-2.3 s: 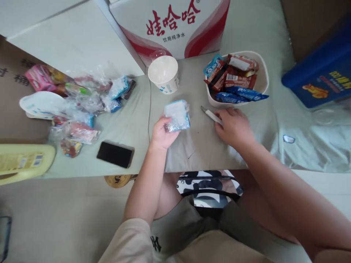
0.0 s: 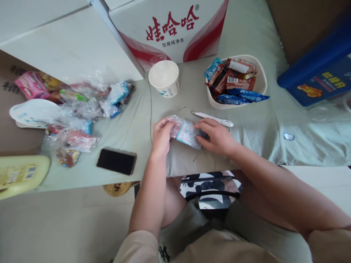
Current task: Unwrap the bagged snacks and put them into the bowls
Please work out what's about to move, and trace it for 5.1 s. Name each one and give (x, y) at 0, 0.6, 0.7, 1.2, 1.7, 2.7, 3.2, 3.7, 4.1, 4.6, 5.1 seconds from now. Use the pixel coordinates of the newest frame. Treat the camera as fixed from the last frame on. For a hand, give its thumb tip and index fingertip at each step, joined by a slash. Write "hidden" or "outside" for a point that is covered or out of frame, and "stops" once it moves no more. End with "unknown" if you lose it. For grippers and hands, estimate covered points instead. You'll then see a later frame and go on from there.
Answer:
bunch of blue snack packets: (188, 134) (188, 135) (188, 135) (189, 136) (189, 136) (189, 136) (188, 127) (187, 130) (185, 128) (186, 128) (188, 126)
left hand: (176, 121)/(176, 124) (175, 121)/(175, 125) (175, 121)/(176, 125) (178, 124)/(178, 127) (178, 123)/(178, 127) (179, 124)/(179, 127) (169, 119)/(168, 123) (165, 120)/(164, 121) (165, 117)/(164, 119) (164, 114)/(163, 118) (171, 122)/(169, 115)
right hand: (198, 137)/(192, 131) (199, 136)/(195, 136) (199, 135)/(197, 137) (201, 137)/(199, 139) (200, 137)/(199, 139) (200, 138)/(199, 140) (213, 130)/(206, 127) (209, 140)/(208, 143) (203, 135)/(201, 130) (198, 148)/(198, 151) (200, 139)/(194, 132)

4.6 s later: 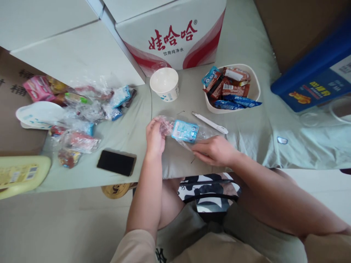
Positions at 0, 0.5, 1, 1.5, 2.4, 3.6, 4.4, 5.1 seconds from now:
clear plastic wrap: (185, 133) (177, 133) (177, 132) (179, 133) (179, 135) (181, 135) (184, 140) (186, 143)
bunch of blue snack packets: (185, 131) (187, 130) (192, 131) (194, 131) (193, 132) (192, 133) (197, 129) hidden
single blue snack packet: hidden hidden hidden hidden hidden hidden (184, 137) (175, 137)
left hand: (163, 118)/(163, 122) (170, 125)/(168, 118) (175, 135)/(171, 119) (178, 126)/(177, 121) (178, 124)/(176, 124) (179, 124)/(176, 125) (170, 121)/(167, 126) (154, 120)/(154, 128)
right hand: (195, 151)/(195, 153) (198, 142)/(192, 135) (197, 143)/(192, 128) (195, 143)/(190, 126) (197, 140)/(190, 126) (196, 139)/(189, 128) (198, 131)/(188, 122) unknown

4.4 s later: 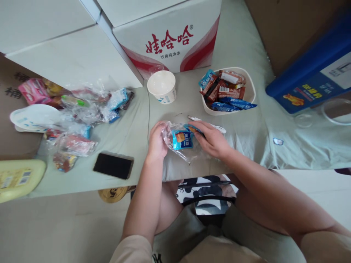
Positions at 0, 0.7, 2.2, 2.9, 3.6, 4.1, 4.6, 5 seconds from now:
bunch of blue snack packets: (195, 131) hidden (235, 93) (232, 92) stops
single blue snack packet: (182, 140) (173, 139) (174, 140) (177, 143) (193, 136) (192, 137) (216, 112) (240, 86)
left hand: (168, 123)/(165, 128) (151, 123)/(152, 130) (153, 123)/(153, 131) (163, 123)/(159, 130) (180, 128)/(166, 115) (177, 131)/(171, 121) (169, 129)/(162, 125) (172, 129)/(165, 125)

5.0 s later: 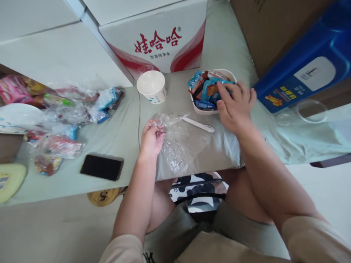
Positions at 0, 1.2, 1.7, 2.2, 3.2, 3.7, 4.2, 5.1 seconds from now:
clear plastic wrap: (178, 142) (172, 144) (165, 144) (168, 149) hidden hidden (133, 162) (136, 156)
bunch of blue snack packets: (213, 91) (217, 72) hidden hidden hidden hidden hidden hidden
single blue snack packet: (225, 88) (232, 72) hidden hidden hidden hidden hidden hidden
white bowl of snacks: (212, 93) (212, 78) (209, 55) (205, 26) hidden hidden hidden hidden
pink translucent bowl: hidden hidden hidden hidden (24, 99) (25, 102) outside (8, 61)
bright pink snack pack: (12, 90) (12, 90) (12, 90) (12, 90) (16, 94) (19, 87) outside (53, 73)
left hand: (162, 129)/(155, 125) (155, 124)/(147, 123) (149, 130)/(142, 127) (153, 131)/(150, 129) unknown
right hand: (219, 101)/(216, 88) (216, 91)/(214, 92) unknown

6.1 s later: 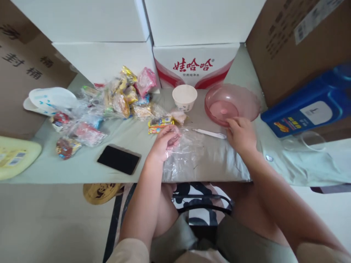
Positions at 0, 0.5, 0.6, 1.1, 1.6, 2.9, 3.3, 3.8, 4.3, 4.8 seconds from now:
clear plastic wrap: (184, 152) (195, 159) (196, 155) (193, 151) (198, 142) (198, 143) (202, 168) (202, 148) (204, 156) (205, 150)
left hand: (180, 134)/(175, 131) (179, 129)/(180, 128) (183, 129)/(179, 125) (185, 127)/(182, 122) (177, 127)/(175, 131) (170, 130)/(165, 137) (184, 130)/(178, 136) (199, 137)/(201, 135) (200, 144)/(196, 137) (189, 142)/(193, 139)
right hand: (228, 129)/(225, 124) (219, 142)/(217, 144) (223, 138)/(221, 140) (207, 144)/(205, 137) (216, 139)/(225, 125) (226, 147)/(228, 153) (223, 140)/(218, 139) (207, 141)/(209, 143) (213, 143)/(216, 147) (220, 133)/(210, 134)

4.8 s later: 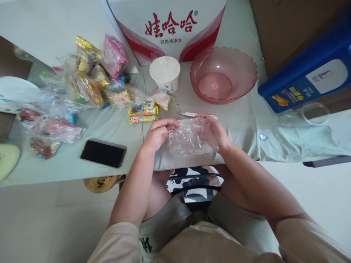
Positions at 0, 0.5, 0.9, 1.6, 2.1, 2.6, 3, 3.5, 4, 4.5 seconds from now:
clear plastic wrap: (189, 137) (182, 131) (183, 131) (182, 125) (190, 122) (188, 127) (167, 52) hidden hidden hidden
yellow striped snack pack: (143, 113) (143, 113) (143, 113) (143, 113) (143, 113) (143, 113) (143, 113) (143, 113) (146, 116) (161, 129)
left hand: (171, 130)/(175, 126) (176, 123)/(171, 112) (177, 123)/(175, 121) (170, 121)/(166, 118) (190, 130)/(187, 119) (189, 128)/(181, 125) (161, 63)/(163, 59) unknown
right hand: (205, 116)/(196, 118) (188, 135)/(190, 132) (191, 130)/(192, 132) (195, 129)/(197, 119) (196, 132)/(199, 132) (193, 129)/(193, 126) (189, 130)/(185, 131) (187, 132)/(183, 133) (185, 139)/(182, 141) (198, 130)/(192, 125)

